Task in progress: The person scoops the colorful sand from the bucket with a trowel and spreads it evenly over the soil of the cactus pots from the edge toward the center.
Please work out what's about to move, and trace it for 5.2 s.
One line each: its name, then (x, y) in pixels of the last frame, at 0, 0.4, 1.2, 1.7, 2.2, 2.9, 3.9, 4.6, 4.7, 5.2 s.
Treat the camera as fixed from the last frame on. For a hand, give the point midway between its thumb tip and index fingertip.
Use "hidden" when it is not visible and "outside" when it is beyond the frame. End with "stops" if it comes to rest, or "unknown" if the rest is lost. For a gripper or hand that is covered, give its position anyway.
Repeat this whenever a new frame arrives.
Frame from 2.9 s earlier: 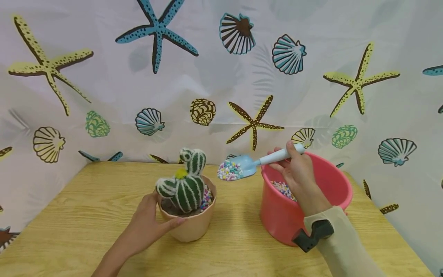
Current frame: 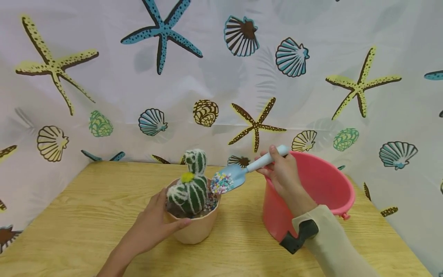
light blue trowel: (246, 170) (242, 171) (236, 164) (233, 167) (231, 169) (236, 166) (277, 154) (298, 153) (301, 153) (314, 156)
left hand: (173, 194) (171, 195) (171, 195) (170, 195) (171, 194) (171, 194) (172, 209) (189, 219) (193, 220) (214, 219)
right hand: (254, 146) (248, 146) (239, 138) (233, 140) (229, 140) (235, 137) (281, 128) (306, 128) (311, 129) (320, 133)

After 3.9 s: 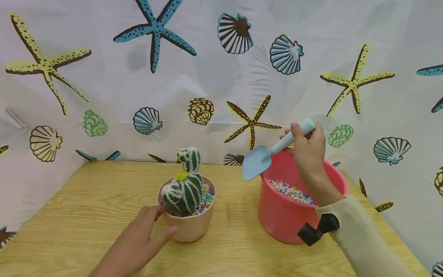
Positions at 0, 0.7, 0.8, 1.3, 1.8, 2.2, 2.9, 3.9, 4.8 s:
light blue trowel: (271, 152) (292, 150) (295, 150) (308, 153) (312, 160) (315, 164) (311, 171) (306, 169) (293, 169)
left hand: (167, 208) (184, 217) (188, 218) (209, 217) (223, 203) (233, 191) (244, 177) (257, 169) (257, 171)
right hand: (275, 125) (300, 126) (305, 126) (314, 130) (314, 134) (314, 138) (302, 144) (296, 144) (290, 141)

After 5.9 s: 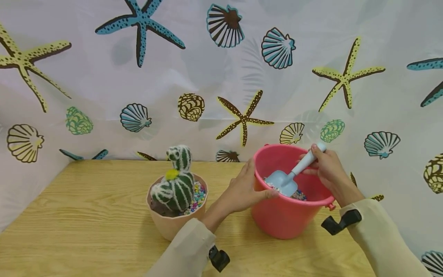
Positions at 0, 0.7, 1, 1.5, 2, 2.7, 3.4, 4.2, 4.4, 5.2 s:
light blue trowel: (292, 175) (295, 171) (297, 166) (298, 159) (297, 157) (282, 159) (268, 163) (255, 165) (251, 166) (243, 167)
left hand: (251, 169) (251, 169) (251, 169) (250, 169) (242, 170) (222, 177) (203, 192) (173, 210) (163, 211) (155, 190)
right hand: (288, 147) (294, 146) (300, 144) (306, 141) (306, 141) (296, 141) (282, 145) (269, 145) (265, 145) (256, 146)

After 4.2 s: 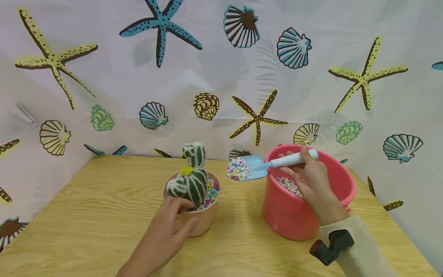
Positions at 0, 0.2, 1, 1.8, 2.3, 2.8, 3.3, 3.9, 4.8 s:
light blue trowel: (268, 165) (265, 165) (257, 166) (254, 166) (254, 166) (253, 167) (251, 167) (248, 170) (241, 171)
left hand: (188, 205) (179, 205) (171, 185) (176, 188) (173, 187) (181, 187) (173, 188) (179, 192) (178, 191)
right hand: (283, 144) (279, 144) (270, 145) (264, 145) (263, 145) (262, 145) (260, 145) (254, 145) (242, 142)

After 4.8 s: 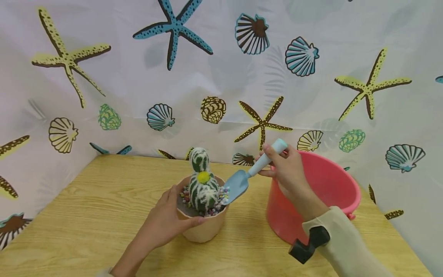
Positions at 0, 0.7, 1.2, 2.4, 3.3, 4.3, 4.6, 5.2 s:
light blue trowel: (248, 174) (246, 174) (244, 175) (281, 163) (322, 161) (326, 175) (324, 176) (315, 174)
right hand: (250, 145) (247, 147) (245, 147) (284, 135) (329, 134) (316, 148) (309, 149) (303, 149)

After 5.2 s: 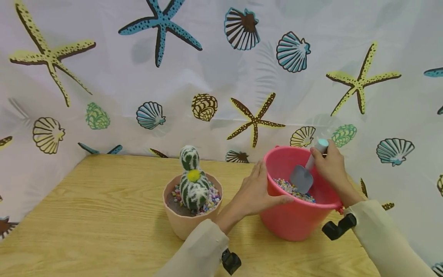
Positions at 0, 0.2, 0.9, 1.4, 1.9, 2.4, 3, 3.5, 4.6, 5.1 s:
light blue trowel: (307, 170) (296, 168) (304, 173) (299, 174) (303, 175) (307, 169) (309, 164) (312, 159) (295, 165) (283, 169)
right hand: (295, 146) (290, 145) (294, 146) (299, 145) (303, 150) (311, 147) (316, 144) (321, 143) (309, 147) (297, 150)

